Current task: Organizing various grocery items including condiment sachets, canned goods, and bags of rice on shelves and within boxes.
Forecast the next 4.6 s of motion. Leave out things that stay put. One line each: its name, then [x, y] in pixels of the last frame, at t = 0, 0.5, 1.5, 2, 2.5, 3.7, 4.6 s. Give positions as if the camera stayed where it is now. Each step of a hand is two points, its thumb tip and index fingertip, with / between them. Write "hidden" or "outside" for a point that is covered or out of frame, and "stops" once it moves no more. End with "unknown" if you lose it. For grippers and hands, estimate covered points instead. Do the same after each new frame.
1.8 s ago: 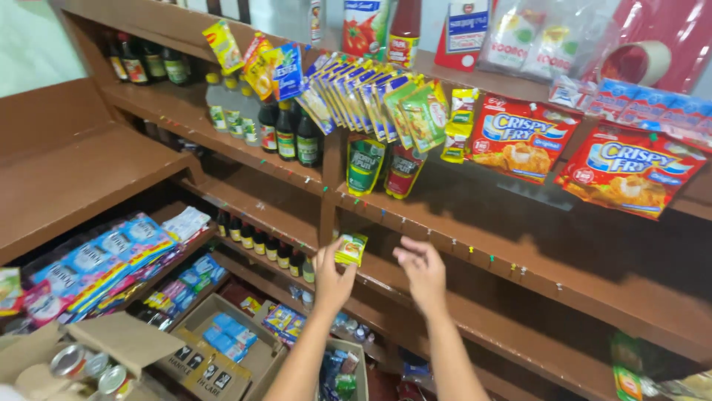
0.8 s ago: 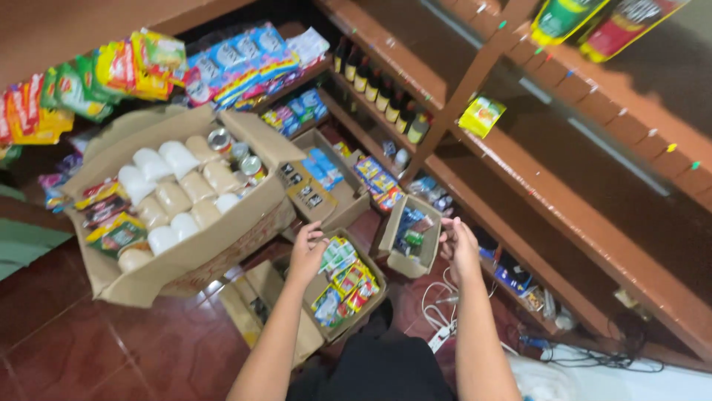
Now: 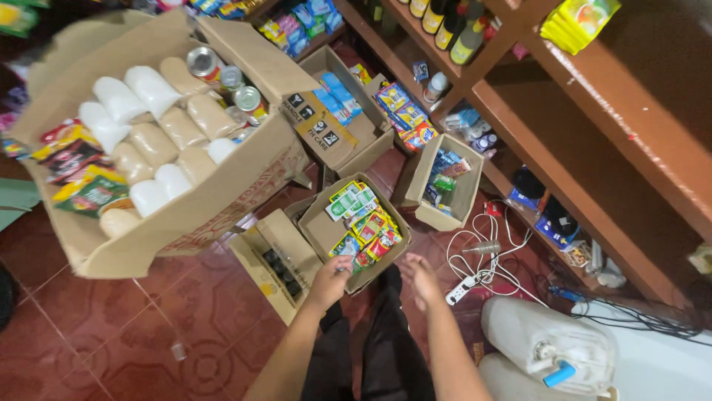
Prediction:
red Datu Puti pouch: [380, 245] [397, 250] [380, 268] [384, 257] [441, 256] [626, 164] outside
left hand: [348, 271]/[351, 259] [384, 267]/[386, 263] [379, 271]/[378, 269] [388, 284]/[395, 266] [456, 320]/[465, 275] outside outside
right hand: [410, 260]/[406, 255] [387, 255]/[389, 255] [382, 255]/[383, 252] [418, 230]/[407, 230] [521, 248]/[500, 238] outside outside

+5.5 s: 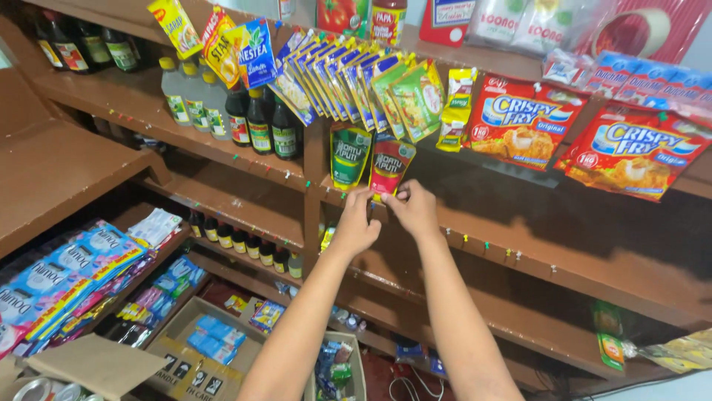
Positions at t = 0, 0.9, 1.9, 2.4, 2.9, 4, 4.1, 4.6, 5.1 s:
left hand: [374, 220]/[370, 189] [381, 225]/[371, 189] [383, 228]/[373, 191] [385, 226]/[376, 191] [386, 223]/[377, 186] [386, 220]/[380, 185] [386, 220]/[380, 185] [354, 248]/[347, 217] [281, 349]/[279, 325]
right hand: [384, 195]/[401, 192] [384, 198]/[398, 195] [386, 204]/[390, 197] [386, 203]/[390, 195] [386, 204]/[389, 193] [386, 202]/[390, 191] [387, 202]/[391, 191] [386, 253]/[392, 240] [324, 324]/[322, 313]

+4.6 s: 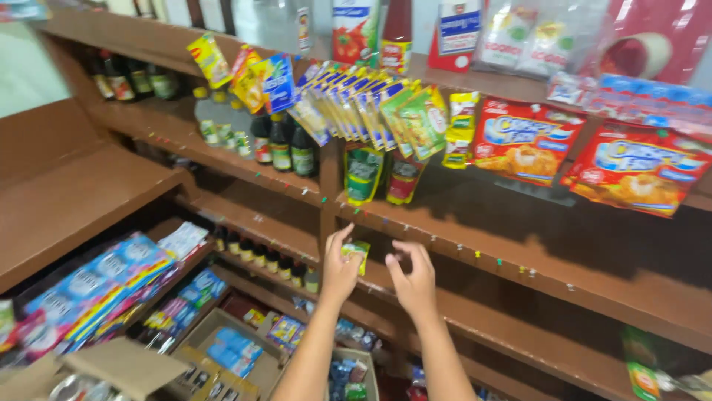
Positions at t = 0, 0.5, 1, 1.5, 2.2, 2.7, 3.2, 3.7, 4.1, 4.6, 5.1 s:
left hand: [360, 254]/[354, 225] [291, 351]/[290, 328] outside outside outside outside outside outside outside outside outside
right hand: [390, 258]/[396, 245] [332, 328]/[331, 318] outside outside outside outside outside outside outside outside outside

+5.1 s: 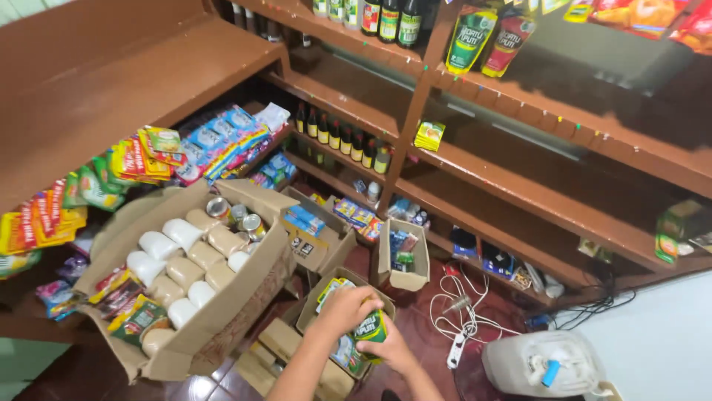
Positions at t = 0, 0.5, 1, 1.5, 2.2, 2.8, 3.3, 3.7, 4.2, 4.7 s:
green Datu Puti pouch: [369, 332] [401, 328] [440, 294] [486, 281] [503, 270] [478, 239] [519, 169] [581, 94] [559, 67] [563, 65]
left hand: [378, 307]/[372, 306] [424, 287]/[417, 280] [432, 257]/[442, 258] [478, 239]/[489, 247] [499, 264]/[499, 253] [469, 232]/[468, 225] [498, 177]/[495, 168] [561, 124]/[556, 88] [547, 87]/[548, 60] [540, 97]/[532, 80]
right hand: [359, 350]/[364, 315] [384, 353]/[382, 323] [417, 325]/[418, 298] [461, 308]/[461, 284] [484, 291]/[481, 276] [467, 263]/[472, 240] [508, 189]/[515, 177] [563, 112]/[574, 105] [550, 88]/[559, 77] [552, 85]/[562, 78]

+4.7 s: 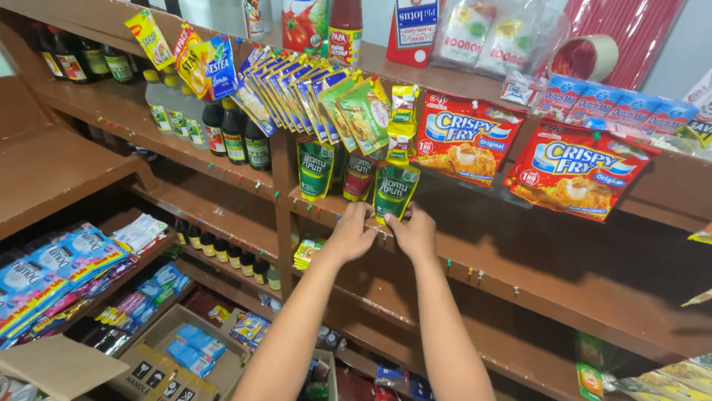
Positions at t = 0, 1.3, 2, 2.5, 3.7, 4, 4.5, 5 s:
green Datu Puti pouch: [394, 193] [394, 190] [394, 190] [399, 189] [379, 220] stops
left hand: [376, 228]/[368, 207] [377, 231]/[369, 199] [380, 235]/[372, 199] [385, 235]/[375, 199] outside outside outside outside
right hand: [386, 215]/[398, 205] [397, 214]/[401, 213] [402, 212]/[406, 212] [404, 212]/[407, 214] [264, 400]/[263, 388] outside outside outside

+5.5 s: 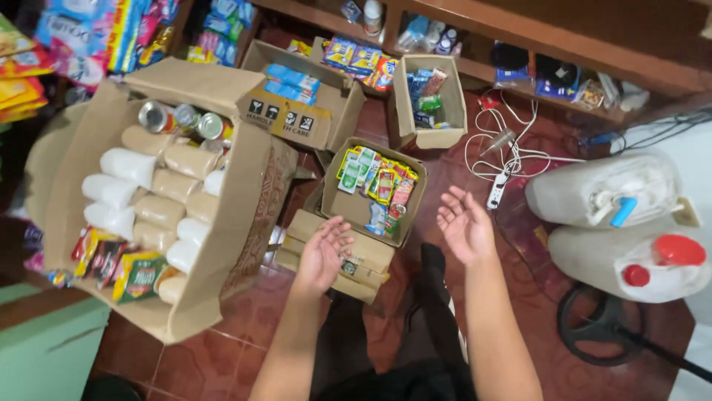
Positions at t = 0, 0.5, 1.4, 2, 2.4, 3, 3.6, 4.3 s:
blue and white pouch: [377, 218] [377, 218] [371, 232] [369, 216] [367, 199] [358, 205] [382, 202] [354, 212]
red Datu Puti pouch: hidden hidden hidden [385, 226] [388, 209] [443, 263] [418, 282] [381, 300]
left hand: [325, 229]/[338, 221] [365, 234]/[367, 237] [376, 231]/[372, 231] [367, 216]/[369, 217] [357, 200]/[363, 192] [345, 199]/[332, 176] [349, 200]/[377, 223] [349, 217]/[366, 202]
right hand: [471, 198]/[454, 193] [424, 227]/[411, 224] [372, 230]/[377, 231] [377, 219]/[380, 210] [389, 185]/[382, 175] [434, 258]/[431, 204] [398, 269]/[397, 234] [377, 267]/[383, 233]

